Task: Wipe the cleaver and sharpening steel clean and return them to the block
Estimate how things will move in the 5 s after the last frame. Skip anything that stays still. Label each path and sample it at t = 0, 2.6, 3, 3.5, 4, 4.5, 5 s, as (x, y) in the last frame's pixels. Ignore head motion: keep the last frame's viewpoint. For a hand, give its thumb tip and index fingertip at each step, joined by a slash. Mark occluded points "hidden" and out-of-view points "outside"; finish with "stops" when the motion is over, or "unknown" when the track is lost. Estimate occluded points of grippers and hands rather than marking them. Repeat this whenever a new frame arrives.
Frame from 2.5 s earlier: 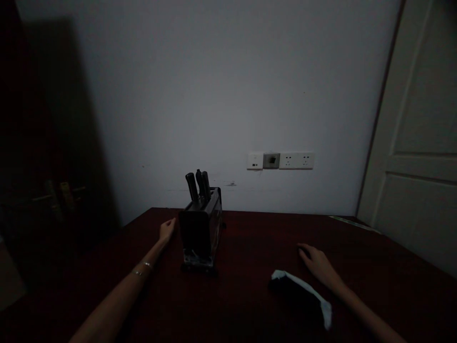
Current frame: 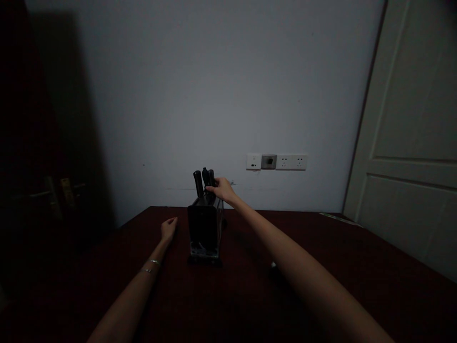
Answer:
steel cleaver with black handle: (212, 186) (251, 145) (269, 178) (272, 198) (270, 209) (268, 214) (265, 215)
left hand: (177, 217)/(175, 217) (172, 215)/(171, 215) (169, 213)/(171, 214) (132, 182)/(145, 184) (272, 234)/(272, 261) (270, 234)/(281, 257) (278, 239)/(281, 256)
right hand: (206, 184)/(207, 182) (246, 122)/(251, 119) (268, 164)/(268, 157) (274, 200)/(269, 188) (279, 232)/(265, 218) (274, 237)/(259, 229) (285, 232)/(275, 209)

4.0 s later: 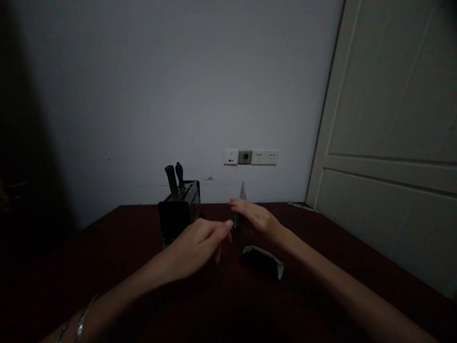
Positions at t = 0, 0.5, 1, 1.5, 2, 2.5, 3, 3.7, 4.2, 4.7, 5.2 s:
steel cleaver with black handle: (241, 202) (239, 207) (238, 207) (239, 207) (238, 209) (239, 211) (246, 210) (251, 222) (251, 222) (251, 227) (254, 204)
black and white cleaning cloth: (261, 262) (261, 262) (261, 262) (261, 262) (261, 262) (261, 262) (261, 262) (250, 244) (247, 219) (244, 198) (260, 219)
left hand: (231, 224)/(232, 248) (235, 224)/(243, 244) (242, 228)/(244, 243) (249, 239)/(249, 252) (253, 251)/(254, 259) (255, 256)/(257, 254) (245, 270)/(243, 279) (265, 274)/(277, 271) (243, 219)/(245, 219) (242, 201)/(244, 194) (260, 244)/(266, 222)
right hand: (243, 221)/(230, 210) (239, 227)/(225, 221) (250, 221)/(241, 201) (249, 210)/(236, 229) (240, 212)/(233, 229) (240, 214)/(237, 229) (255, 213)/(256, 222) (263, 227)/(264, 241) (263, 227)/(265, 242) (261, 229)/(263, 247) (269, 228)/(269, 241)

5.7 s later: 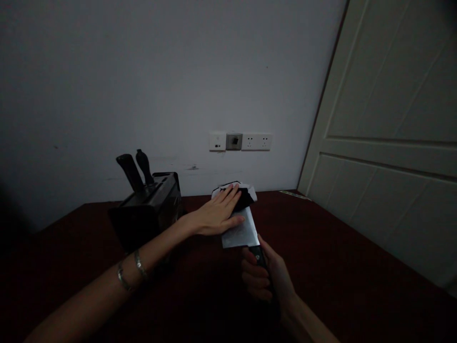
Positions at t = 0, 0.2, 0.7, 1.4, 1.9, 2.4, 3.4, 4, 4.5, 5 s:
steel cleaver with black handle: (242, 233) (238, 199) (241, 240) (239, 240) (239, 243) (237, 205) (236, 239) (241, 241) (240, 206) (234, 238)
black and white cleaning cloth: (236, 196) (249, 224) (239, 203) (240, 198) (240, 202) (257, 237) (228, 197) (235, 206) (249, 241) (227, 190)
left hand: (244, 222)/(242, 195) (255, 260)/(255, 217) (249, 236)/(244, 200) (253, 230)/(245, 195) (250, 236)/(246, 200) (267, 298)/(267, 235) (238, 227)/(235, 195) (241, 241)/(240, 203) (257, 297)/(258, 235) (233, 212)/(229, 186)
right hand: (256, 237)/(258, 262) (260, 237)/(258, 259) (254, 240)/(256, 267) (253, 242)/(255, 270) (254, 244)/(254, 272) (256, 247)/(255, 269) (252, 245)/(255, 276) (256, 245)/(260, 276) (264, 246)/(266, 270) (252, 249)/(255, 281)

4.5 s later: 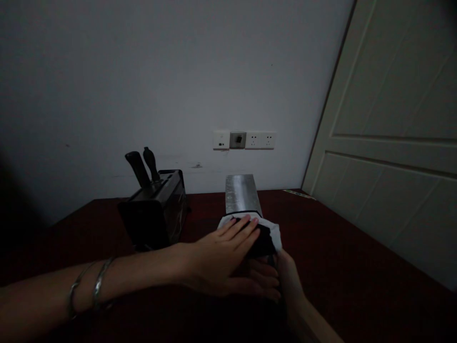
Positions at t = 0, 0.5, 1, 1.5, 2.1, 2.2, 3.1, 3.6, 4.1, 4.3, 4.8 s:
steel cleaver with black handle: (243, 203) (238, 233) (245, 236) (240, 206) (237, 205) (236, 206) (234, 199) (237, 233) (241, 239) (237, 236) (237, 237)
black and white cleaning cloth: (253, 235) (230, 187) (240, 210) (252, 241) (252, 239) (251, 243) (246, 231) (227, 187) (236, 213) (229, 190) (231, 190)
left hand: (259, 288)/(262, 230) (237, 208)/(233, 183) (247, 244)/(245, 206) (257, 303)/(260, 237) (255, 292)/(258, 231) (256, 311)/(261, 241) (247, 279)/(251, 224) (230, 218)/(229, 183) (239, 256)/(241, 210) (234, 223)/(234, 188) (238, 228)/(237, 189)
right hand: (267, 241)/(268, 264) (255, 244)/(258, 273) (257, 243)/(258, 270) (265, 245)/(264, 269) (262, 249)/(263, 275) (263, 252)/(263, 275) (260, 242)/(258, 268) (255, 244)/(259, 275) (257, 243)/(259, 273) (254, 245)/(255, 275) (254, 245)/(255, 276)

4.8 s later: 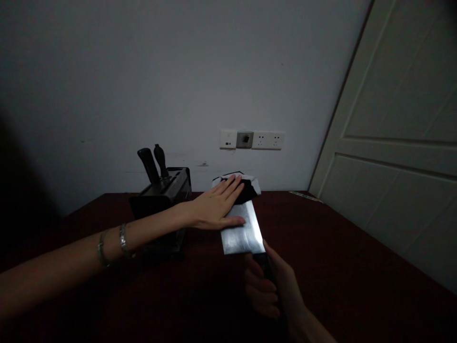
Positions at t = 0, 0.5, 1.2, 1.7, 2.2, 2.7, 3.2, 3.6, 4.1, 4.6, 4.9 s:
steel cleaver with black handle: (244, 234) (239, 208) (242, 204) (241, 232) (242, 230) (258, 217) (261, 217) (261, 215) (257, 215) (250, 213) (244, 213)
black and white cleaning cloth: (239, 188) (252, 244) (246, 236) (231, 189) (234, 183) (213, 169) (240, 260) (236, 278) (234, 284) (225, 329) (225, 329)
left hand: (246, 225)/(245, 188) (247, 314)/(264, 246) (237, 291)/(256, 236) (236, 214)/(236, 187) (239, 186)/(241, 185) (211, 164)/(215, 170) (235, 260)/(243, 244) (249, 306)/(255, 273) (240, 275)/(244, 258) (222, 235)/(229, 255) (220, 230)/(227, 252)
right hand: (261, 243)/(263, 273) (267, 252)/(268, 276) (267, 241)/(268, 271) (260, 243)/(262, 272) (260, 241)/(263, 270) (271, 232)/(274, 258) (274, 230)/(275, 254) (274, 230)/(274, 254) (270, 228)/(267, 253) (261, 221)/(253, 244) (253, 221)/(245, 245)

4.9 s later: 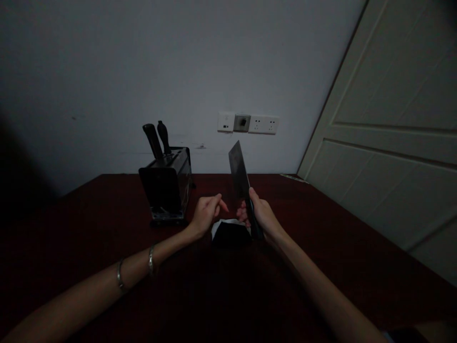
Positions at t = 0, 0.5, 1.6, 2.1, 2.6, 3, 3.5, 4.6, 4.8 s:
steel cleaver with black handle: (241, 181) (240, 182) (240, 182) (238, 181) (237, 184) (238, 183) (221, 181) (225, 191) (229, 191)
black and white cleaning cloth: (231, 233) (231, 233) (231, 233) (231, 233) (231, 233) (231, 233) (225, 234) (252, 159) (237, 155)
left hand: (221, 194)/(227, 211) (222, 194)/(228, 215) (232, 198)/(239, 211) (239, 195)/(253, 209) (236, 193)/(247, 214) (228, 190)/(234, 212) (213, 185)/(215, 201) (216, 197)/(215, 215) (218, 198)/(217, 218)
right hand: (249, 188)/(242, 206) (245, 187)/(237, 200) (243, 189)/(229, 202) (239, 194)/(227, 205) (238, 196)/(226, 208) (238, 198)/(231, 213) (235, 249)/(224, 234) (258, 158)/(259, 153) (245, 156)/(239, 149)

